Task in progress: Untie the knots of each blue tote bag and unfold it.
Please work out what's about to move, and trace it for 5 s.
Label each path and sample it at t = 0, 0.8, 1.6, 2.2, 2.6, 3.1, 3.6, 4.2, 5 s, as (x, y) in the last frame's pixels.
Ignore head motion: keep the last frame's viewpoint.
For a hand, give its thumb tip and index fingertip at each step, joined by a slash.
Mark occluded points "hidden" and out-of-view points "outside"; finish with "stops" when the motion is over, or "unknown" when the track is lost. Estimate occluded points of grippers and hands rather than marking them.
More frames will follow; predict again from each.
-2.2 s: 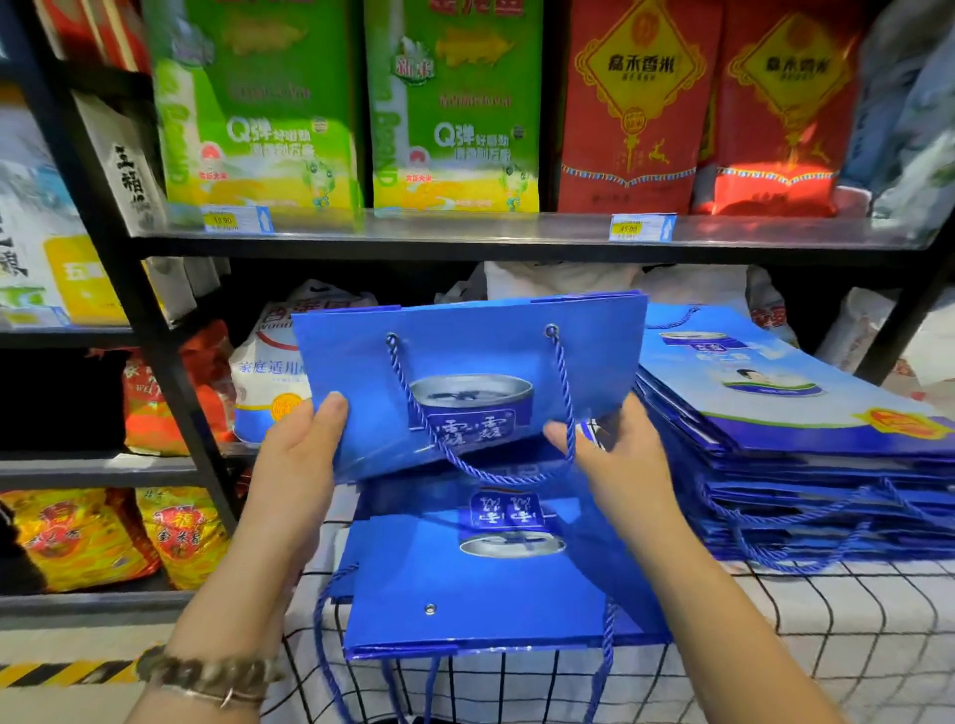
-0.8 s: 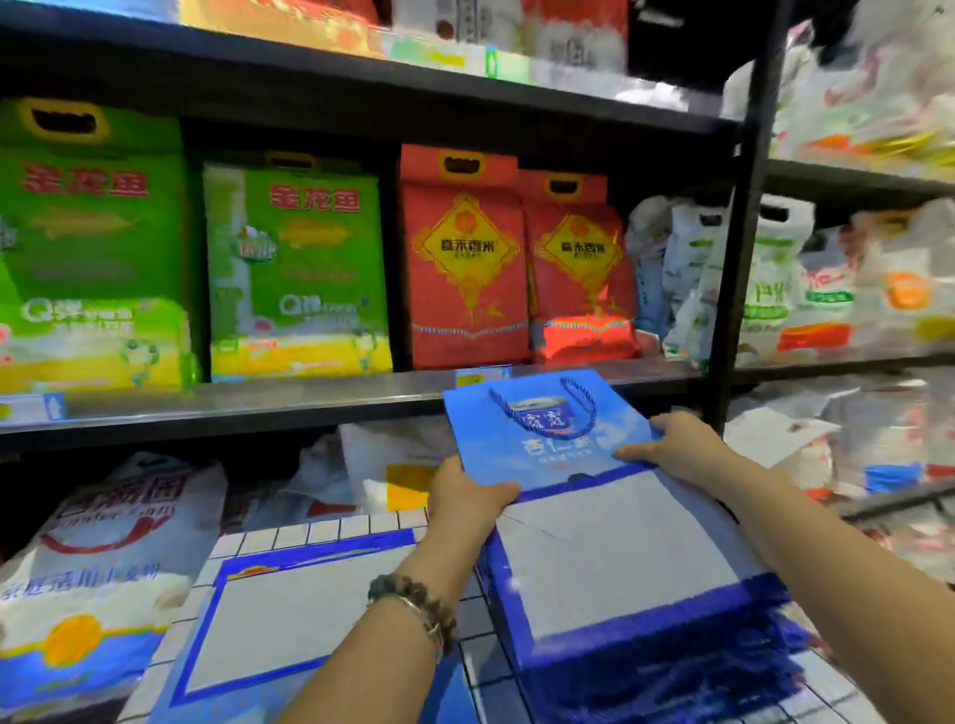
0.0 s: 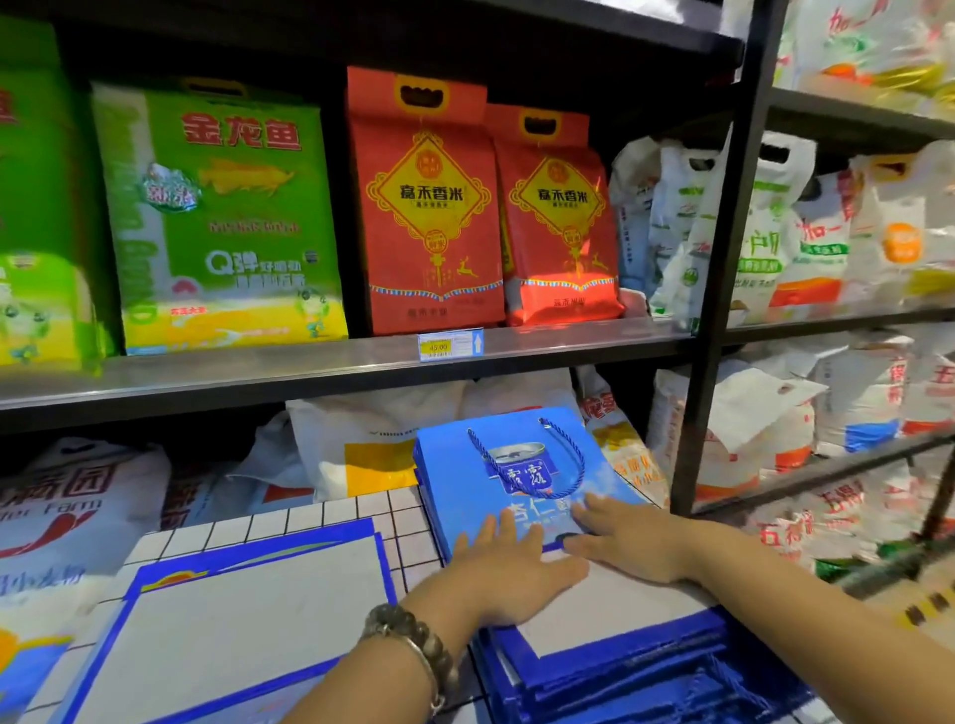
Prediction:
blue paper tote bag: (555, 537) (543, 512) stops
blue paper tote bag: (246, 694) (246, 694) outside (234, 716) (267, 708) (277, 708) (291, 690) (276, 700) (269, 711)
left hand: (578, 560)/(536, 517) (491, 514)/(480, 471) outside outside outside (149, 722)/(208, 674) outside/(181, 679) outside outside
right hand: (560, 540)/(567, 509) (518, 483)/(519, 447) outside outside outside outside outside outside outside

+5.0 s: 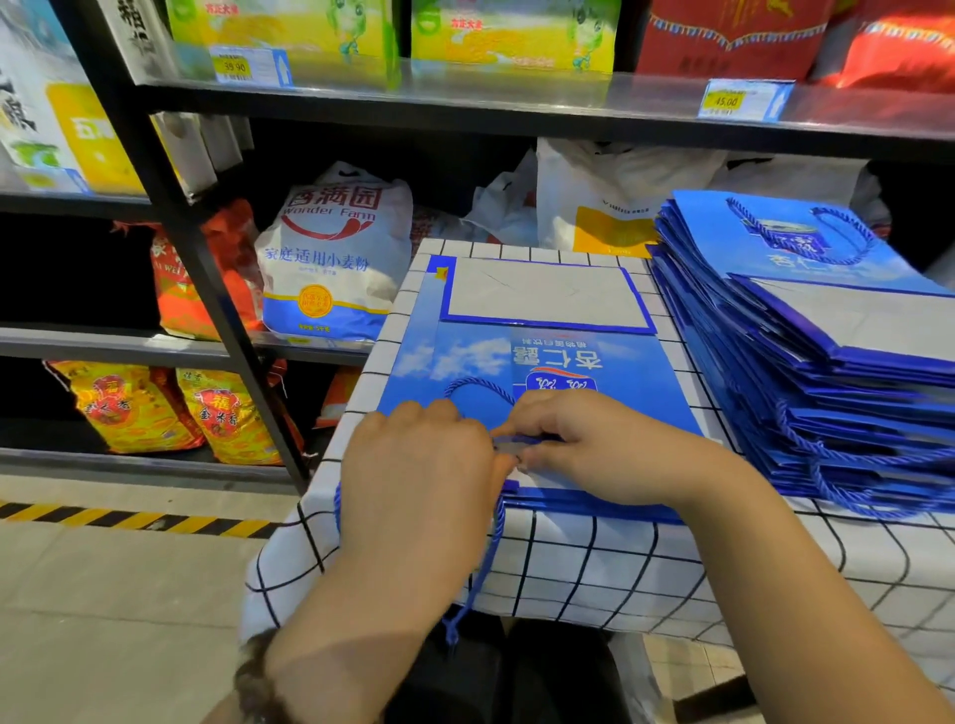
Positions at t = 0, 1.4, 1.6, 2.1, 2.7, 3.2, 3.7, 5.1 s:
blue paper tote bag: (545, 363) (561, 358) (564, 363) (572, 277) (489, 345) (505, 350) (543, 353) (529, 352)
left hand: (513, 474)/(456, 488) (474, 377)/(487, 351) (431, 344)/(443, 323) (624, 400)/(573, 272) (531, 448)/(562, 384) (526, 402)/(485, 422) (528, 310)/(503, 360) (502, 464)/(473, 471)
right hand: (507, 453)/(490, 468) (468, 487)/(477, 430) (442, 485)/(439, 432) (592, 204)/(574, 191) (613, 395)/(637, 345) (551, 419)/(583, 423) (575, 395)/(586, 424) (500, 427)/(486, 409)

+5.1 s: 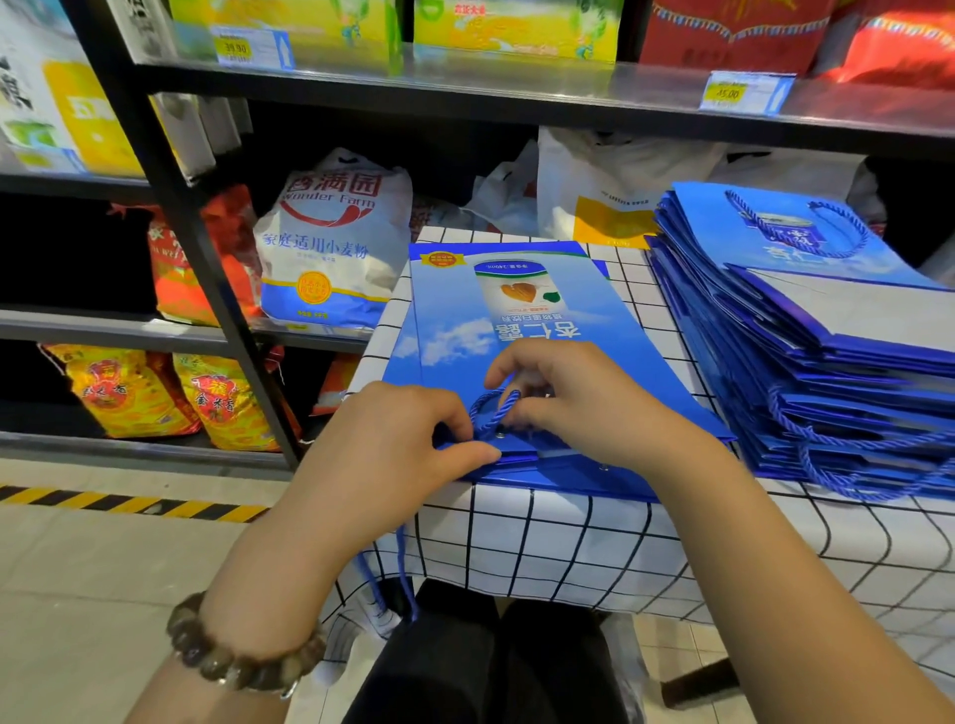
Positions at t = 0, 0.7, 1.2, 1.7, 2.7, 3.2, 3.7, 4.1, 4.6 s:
blue paper tote bag: (530, 336) (530, 336) (534, 337) (538, 338) (548, 340) (552, 341) (546, 318) (557, 303) (524, 96)
left hand: (502, 445)/(474, 450) (490, 398)/(479, 410) (504, 384)/(464, 387) (498, 390)/(490, 404) (477, 358)/(472, 354) (484, 368)/(477, 352) (476, 366)/(491, 339) (432, 288)/(447, 272) (345, 55)/(317, 6)
right hand: (500, 410)/(487, 391) (510, 429)/(457, 383) (486, 412)/(445, 408) (498, 400)/(516, 405) (514, 434)/(530, 441) (494, 503)/(498, 447) (535, 336)/(520, 331) (651, 261)/(816, 168) (642, 165)/(757, 60)

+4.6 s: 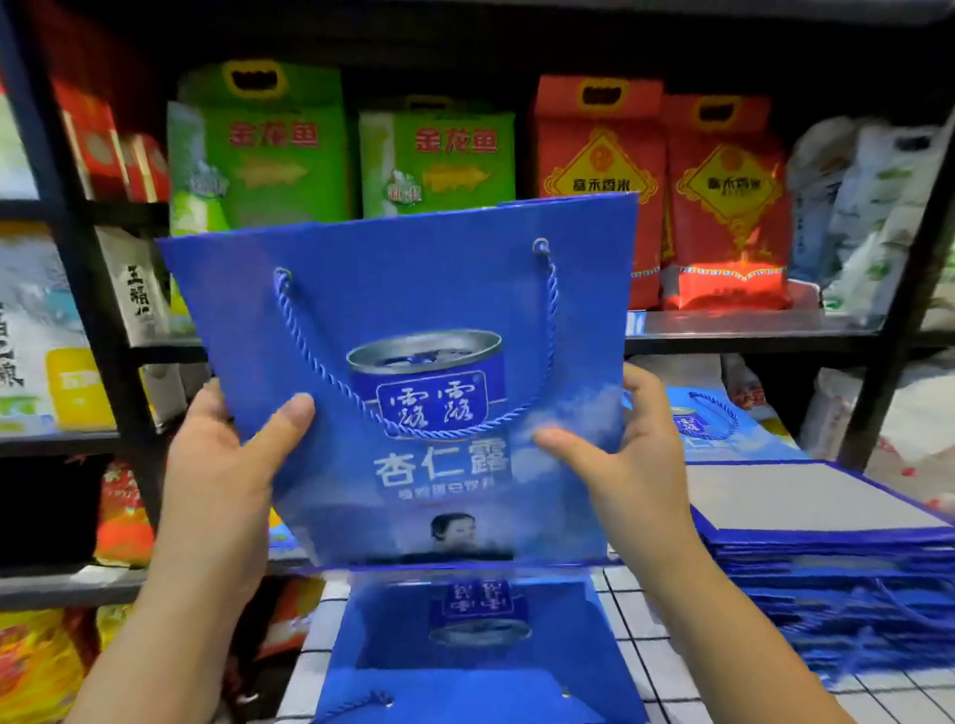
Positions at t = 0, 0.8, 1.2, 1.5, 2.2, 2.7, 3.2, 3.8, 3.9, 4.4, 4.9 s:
blue paper tote bag: (433, 418) (642, 393) (730, 457) (730, 459) (711, 486) (715, 456) stops
blue paper tote bag: (477, 612) (477, 612) (477, 612) (477, 612) (477, 612) (477, 612) (466, 576) (461, 585) (463, 590) (480, 615) (477, 592)
left hand: (310, 391)/(292, 371) (554, 372)/(525, 298) (661, 438)/(617, 414) (687, 430)/(657, 424) (726, 505)/(680, 480) (570, 493)/(567, 471) (435, 637)/(432, 644) (431, 607)/(444, 575) (440, 588)/(452, 557) (475, 533)/(474, 503) (509, 593)/(530, 617)
right hand: (527, 435)/(579, 375) (718, 364)/(715, 305) (789, 448)/(849, 455) (768, 416)/(774, 407) (708, 498)/(710, 476) (598, 464)/(576, 441) (468, 613)/(449, 583) (468, 609)/(453, 586) (472, 603)/(465, 625) (487, 612)/(494, 645) (552, 557)/(565, 526)

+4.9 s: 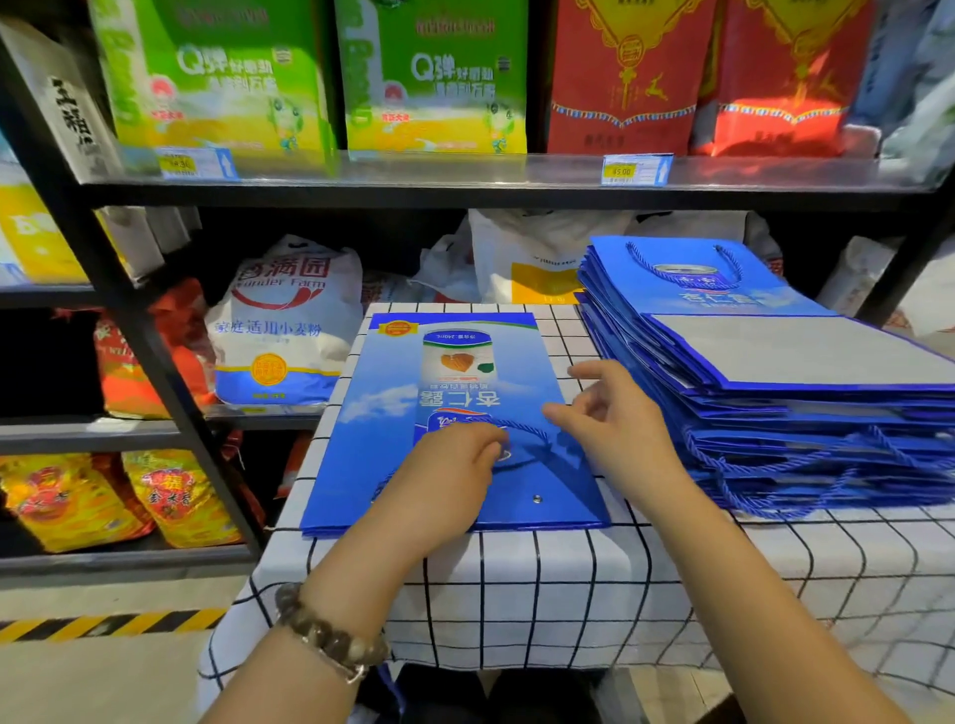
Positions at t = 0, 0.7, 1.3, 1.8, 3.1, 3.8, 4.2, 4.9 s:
blue paper tote bag: (457, 403) (456, 405) (455, 406) (455, 404) (455, 399) (456, 397) (449, 392) (461, 294)
left hand: (499, 434)/(518, 456) (533, 457)/(542, 417) (521, 481)/(512, 463) (528, 471)/(512, 487) (529, 428)/(541, 414) (543, 470)/(531, 398) (544, 460)/(521, 358) (414, 310)/(420, 279)
right hand: (544, 403)/(560, 375) (540, 448)/(535, 450) (532, 474)/(522, 478) (548, 481)/(519, 472) (568, 489)/(557, 480) (546, 419)/(558, 367) (538, 438)/(559, 354) (447, 469)/(491, 363)

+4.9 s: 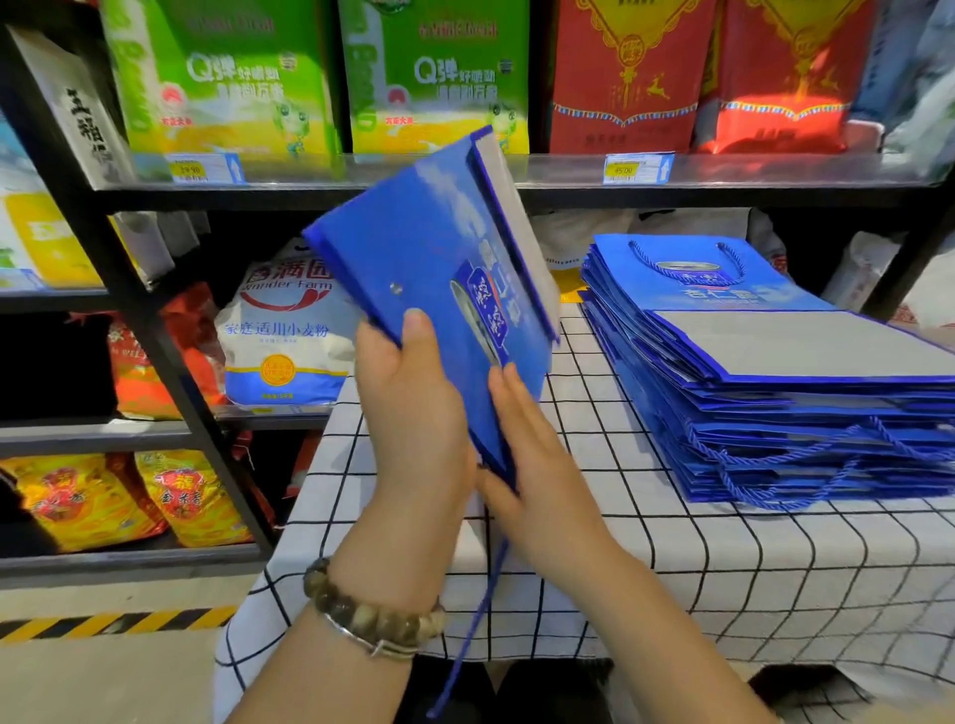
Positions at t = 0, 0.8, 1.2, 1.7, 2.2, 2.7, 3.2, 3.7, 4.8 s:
blue paper tote bag: (466, 291) (489, 377) (488, 377) (499, 392) (507, 392) (502, 391) (493, 393) stops
left hand: (420, 307)/(425, 278) (587, 503)/(566, 496) (563, 508)/(565, 515) (450, 377)/(456, 396) (465, 392)/(492, 382) (466, 377)/(475, 349) (439, 493)/(432, 443) (438, 465)/(428, 450) (444, 447)/(430, 472)
right hand: (454, 462)/(495, 359) (530, 462)/(513, 421) (529, 453)/(513, 425) (575, 484)/(546, 444) (446, 423)/(449, 460) (445, 435)/(432, 439) (434, 455)/(443, 461) (431, 465)/(444, 474) (458, 452)/(474, 469)

